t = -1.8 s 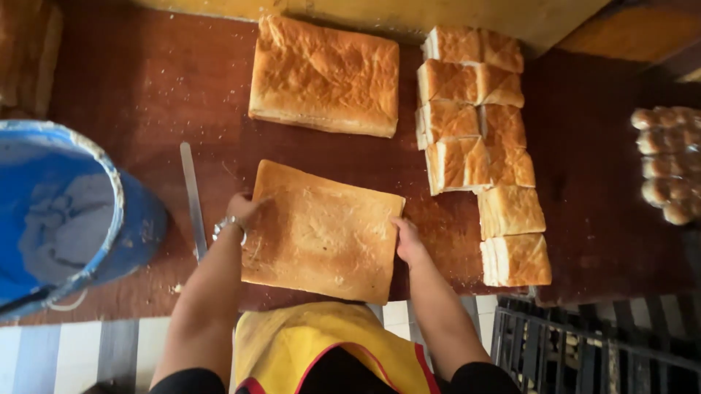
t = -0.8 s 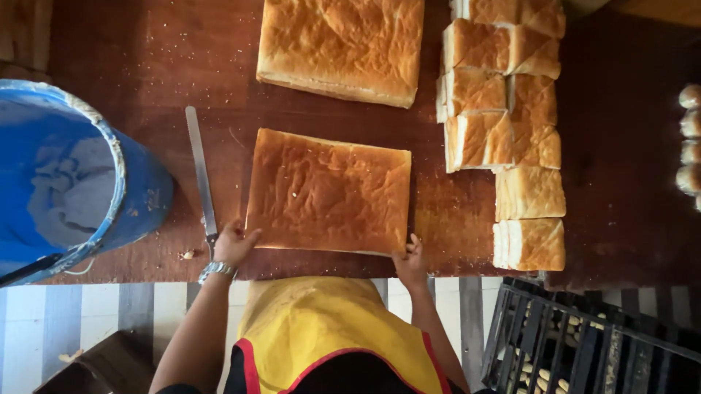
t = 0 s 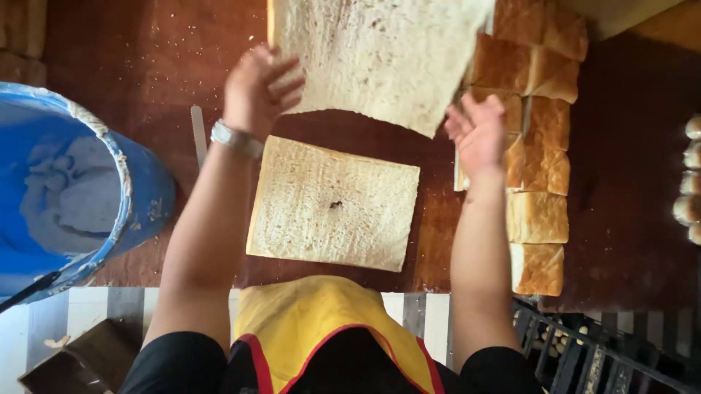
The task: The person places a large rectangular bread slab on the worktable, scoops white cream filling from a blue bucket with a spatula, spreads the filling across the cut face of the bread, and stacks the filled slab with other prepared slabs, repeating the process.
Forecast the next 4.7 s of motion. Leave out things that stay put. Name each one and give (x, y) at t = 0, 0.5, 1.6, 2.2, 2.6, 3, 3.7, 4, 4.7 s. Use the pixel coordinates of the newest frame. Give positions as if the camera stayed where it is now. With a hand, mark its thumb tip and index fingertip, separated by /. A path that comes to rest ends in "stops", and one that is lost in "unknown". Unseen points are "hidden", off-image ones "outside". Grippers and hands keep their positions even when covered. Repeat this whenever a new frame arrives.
pale bread slab half with a dark hole: (334, 205) (323, 210) (316, 232) stops
bread slab half with golden-brown crust: (372, 55) (356, 62) stops
blue bucket of cream: (68, 192) (68, 192) (68, 192) (68, 192) (67, 199) (69, 239) (58, 257) (63, 240) (54, 241)
long metal spatula: (33, 289) (33, 289) (33, 289) outside outside outside (40, 300) (7, 342) outside
left hand: (265, 63)/(280, 61) (293, 244)/(286, 214) (205, 283)/(199, 266) outside (36, 277)/(37, 270) outside (72, 386)/(75, 357) outside/(26, 375) outside
right hand: (481, 107)/(481, 99) (364, 219)/(381, 195) (339, 224)/(344, 211) (138, 264)/(132, 238) (132, 260)/(115, 221) (92, 249)/(70, 230) (57, 264)/(24, 250) (50, 251)/(46, 239) outside

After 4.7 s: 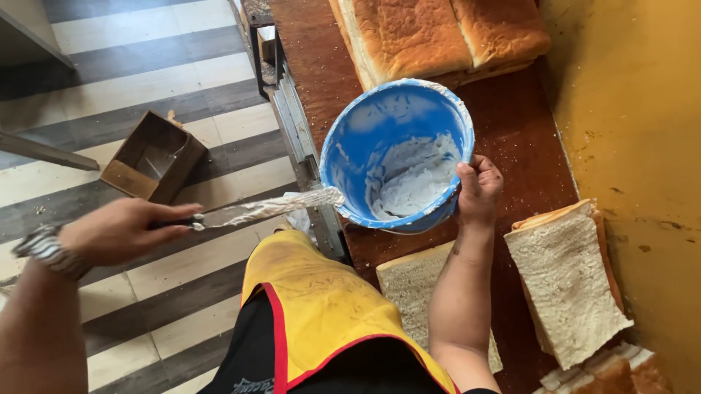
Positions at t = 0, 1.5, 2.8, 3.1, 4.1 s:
blue bucket of cream: (396, 155) (392, 176) (373, 174) (387, 174) (379, 193)
long metal spatula: (254, 212) (425, 193) (320, 219) (345, 182) (351, 201)
left hand: (193, 234)/(205, 216) (359, 218)/(374, 192) (278, 218)/(270, 224) (313, 203)/(313, 205) (326, 199)/(321, 201)
right hand: (463, 164)/(462, 159) (455, 201)/(457, 188) (427, 191)/(431, 195) (443, 201)/(448, 205) (444, 210)/(455, 207)

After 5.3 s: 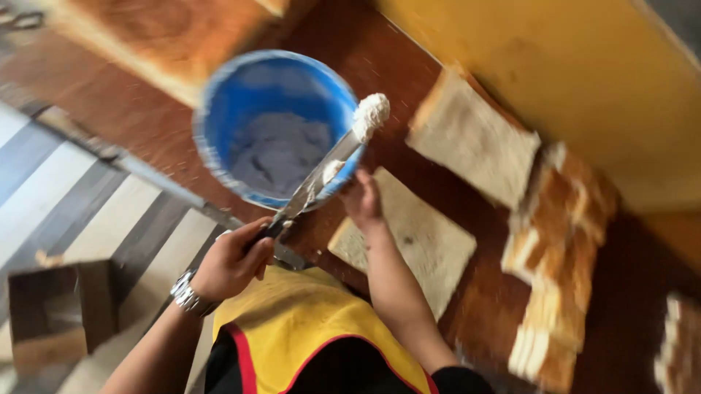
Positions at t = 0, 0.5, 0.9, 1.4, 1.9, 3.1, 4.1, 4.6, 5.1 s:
blue bucket of cream: (278, 129) (278, 129) (278, 129) (278, 129) (288, 124) (227, 172) (276, 139) (286, 101) (286, 101)
long metal spatula: (320, 178) (378, 225) (342, 240) (337, 245) (231, 151) (203, 181) (296, 177) (385, 180) (350, 216)
left hand: (271, 242)/(283, 229) (327, 247)/(345, 232) (257, 261)/(280, 250) (281, 254)/(281, 252) (149, 237)/(156, 222) (173, 205)/(167, 199) (269, 241)/(269, 223) (316, 240)/(329, 208) (298, 242)/(308, 231)
right hand: (357, 173)/(346, 164) (371, 269)/(365, 270) (371, 275)/(368, 264) (371, 274)/(365, 270) (364, 170)/(359, 158) (288, 162)/(281, 144) (352, 148)/(346, 133) (324, 211)/(317, 207) (352, 274)/(350, 272)

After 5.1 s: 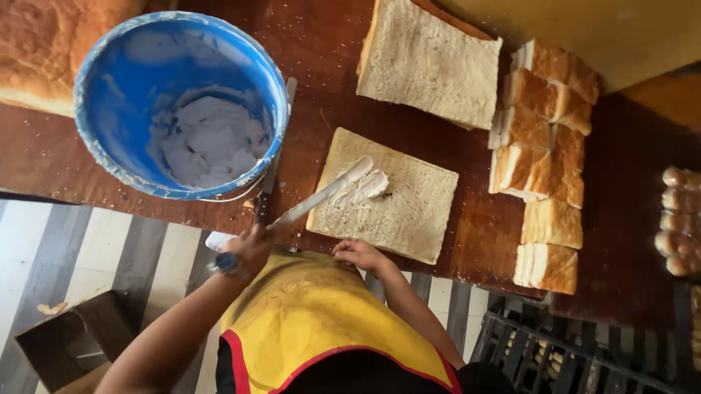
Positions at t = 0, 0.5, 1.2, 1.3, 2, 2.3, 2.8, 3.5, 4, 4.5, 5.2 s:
blue bucket of cream: (182, 105) (182, 105) (174, 200) (178, 203) (183, 198) (186, 156) (202, 121) stops
long metal spatula: (313, 200) (182, 199) (186, 248) (204, 253) (227, 210) (203, 201) (270, 175) (405, 227) (401, 261) (339, 256) (413, 230)
left hand: (268, 243)/(275, 228) (123, 314)/(124, 283) (179, 284)/(179, 287) (197, 286)/(197, 288) (217, 256)/(216, 242) (195, 275)/(190, 251) (225, 267)/(220, 234) (368, 265)/(381, 249) (366, 293)/(370, 281) (302, 277)/(296, 276) (377, 240)/(381, 233)
right hand: (335, 253)/(333, 252) (301, 140)/(294, 131) (270, 210)/(262, 192) (272, 211)/(264, 191) (273, 208)/(264, 185) (271, 176)/(263, 150) (280, 192)/(277, 187) (408, 299)/(410, 293) (440, 285)/(446, 274) (426, 286)/(443, 258) (398, 352)/(400, 355)

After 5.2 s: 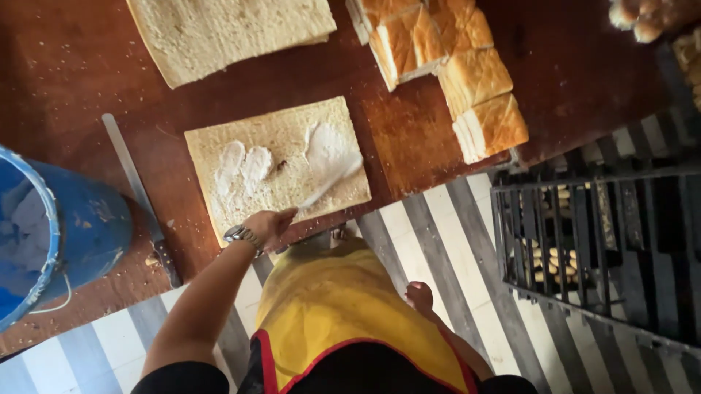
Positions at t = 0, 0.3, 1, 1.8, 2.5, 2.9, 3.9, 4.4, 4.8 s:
long metal spatula: (324, 188) (318, 225) (345, 153) (249, 170) (234, 208) (194, 256) (213, 204) (293, 181) (281, 170)
left hand: (290, 222)/(295, 210) (281, 256)/(288, 243) (337, 203)/(330, 192) (232, 219)/(231, 199) (223, 272)/(213, 253) (221, 315)/(205, 299) (241, 258)/(229, 244) (292, 233)/(288, 220) (289, 220)/(285, 208)
right hand: (402, 291)/(405, 293) (398, 286)/(401, 287) (404, 268)/(402, 265) (385, 199)/(395, 180) (369, 206)/(389, 176) stops

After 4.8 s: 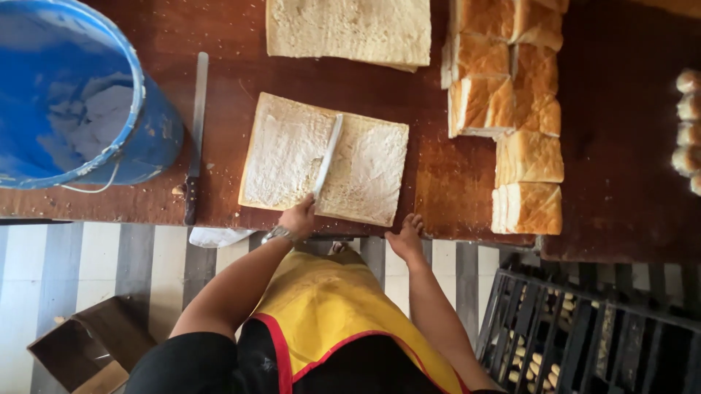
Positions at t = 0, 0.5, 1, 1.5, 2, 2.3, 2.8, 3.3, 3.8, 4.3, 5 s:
long metal spatula: (326, 160) (323, 206) (307, 230) (333, 218) (349, 224) (244, 196) (269, 230) (283, 205) (325, 235) (338, 235) (324, 209)
left hand: (314, 206)/(313, 194) (281, 244)/(288, 231) (268, 262)/(273, 248) (284, 245)/(290, 232) (312, 241)/(319, 231) (237, 228)/(238, 216) (226, 262)/(233, 250) (250, 242)/(255, 233) (286, 264)/(292, 255) (297, 262)/(304, 251) (315, 229)/(319, 217)
right hand: (385, 232)/(414, 212) (385, 231)/(413, 210) (387, 231)/(414, 211) (388, 233)/(414, 211) (389, 234)/(414, 212) (387, 234)/(414, 212) (388, 234)/(415, 213) (389, 234)/(415, 212) (390, 235)/(415, 212) (395, 235)/(414, 211) (423, 230)/(430, 220)

